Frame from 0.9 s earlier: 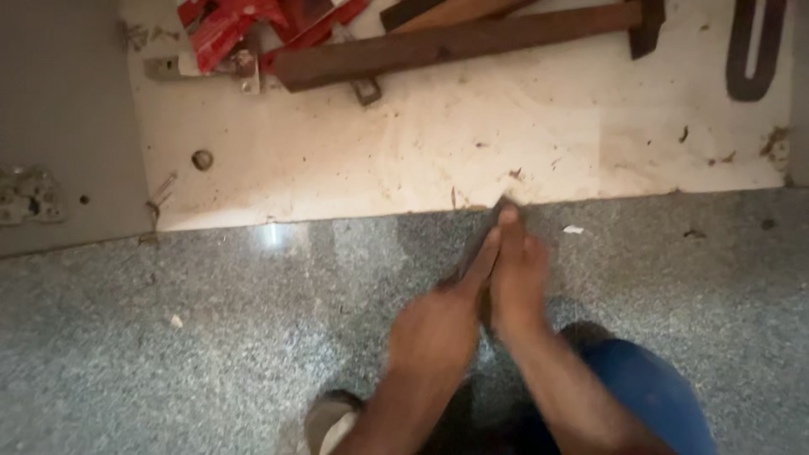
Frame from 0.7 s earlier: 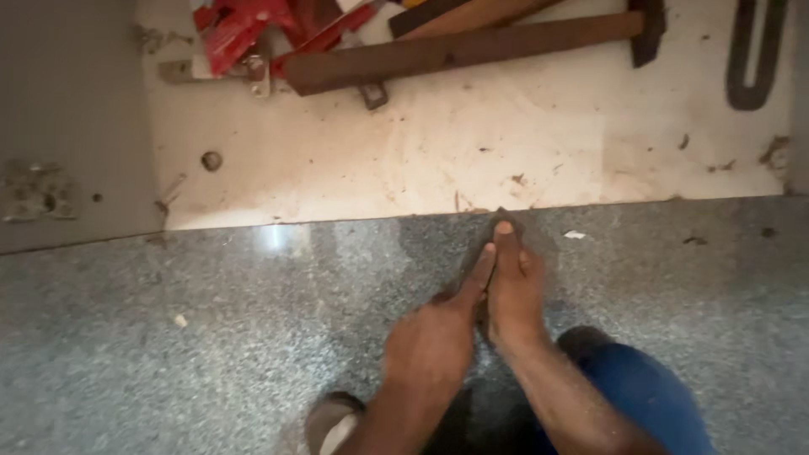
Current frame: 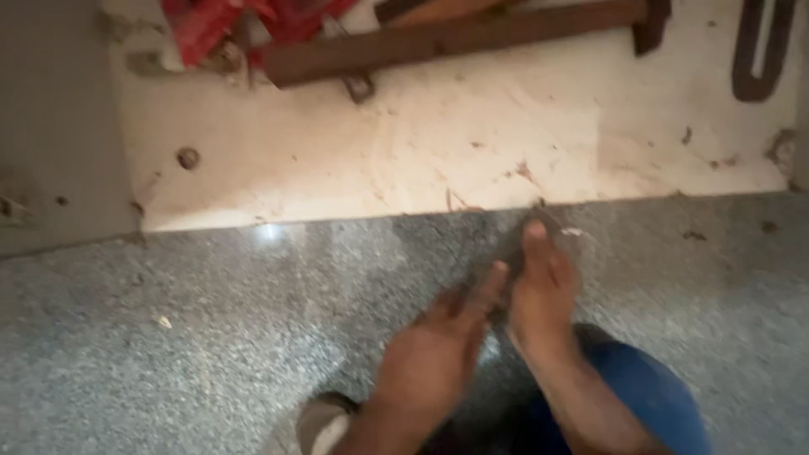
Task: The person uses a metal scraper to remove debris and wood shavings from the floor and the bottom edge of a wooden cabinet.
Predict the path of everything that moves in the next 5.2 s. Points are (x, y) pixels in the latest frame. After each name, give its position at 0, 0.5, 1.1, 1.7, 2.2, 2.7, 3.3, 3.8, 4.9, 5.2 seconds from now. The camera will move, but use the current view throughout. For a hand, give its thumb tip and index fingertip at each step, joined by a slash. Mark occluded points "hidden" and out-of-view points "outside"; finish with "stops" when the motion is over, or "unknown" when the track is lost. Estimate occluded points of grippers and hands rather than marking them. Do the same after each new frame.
flat metal scraper blade: (504, 257) (492, 242) (481, 239) (492, 249) (493, 246) (498, 246) (503, 265) (516, 253) (546, 238) (547, 237)
left hand: (482, 328)/(492, 267) (466, 328)/(475, 266) (467, 324)/(478, 265) (469, 336)/(482, 279) (473, 342)/(484, 282) (474, 333)/(487, 279) (486, 335)/(492, 276) (493, 329)/(506, 269) (520, 329)/(530, 266) (526, 328)/(536, 259)
right hand: (532, 228)/(517, 263) (511, 212)/(473, 234) (513, 214)/(475, 240) (521, 222)/(479, 247) (518, 225)/(483, 248) (522, 223)/(494, 241) (527, 224)/(504, 240) (537, 219)/(515, 239) (569, 213)/(536, 227) (576, 208)/(546, 229)

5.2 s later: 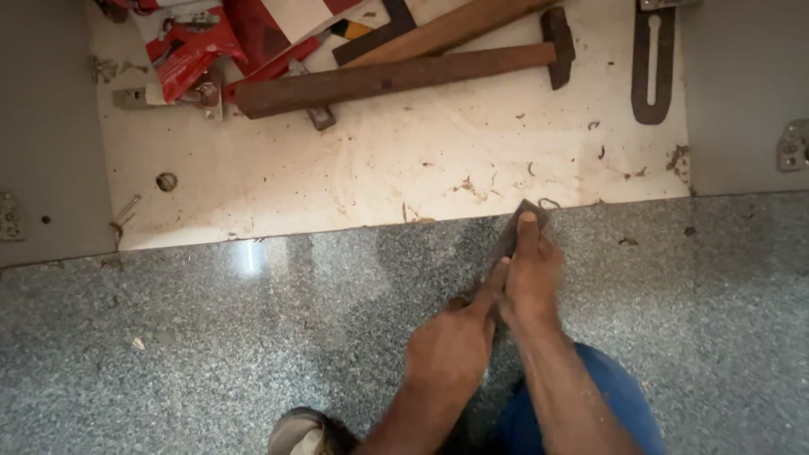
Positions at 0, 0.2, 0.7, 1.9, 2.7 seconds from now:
flat metal scraper blade: (508, 244) (511, 244) (526, 240) (552, 245) (435, 261)
left hand: (494, 323)/(499, 262) (498, 319)/(505, 260) (514, 317)/(518, 262) (543, 304)/(551, 252) (385, 329)/(417, 286)
right hand: (531, 219)/(509, 239) (531, 222)/(507, 239) (541, 217)/(518, 240) (571, 206)/(550, 221) (456, 240)/(436, 255)

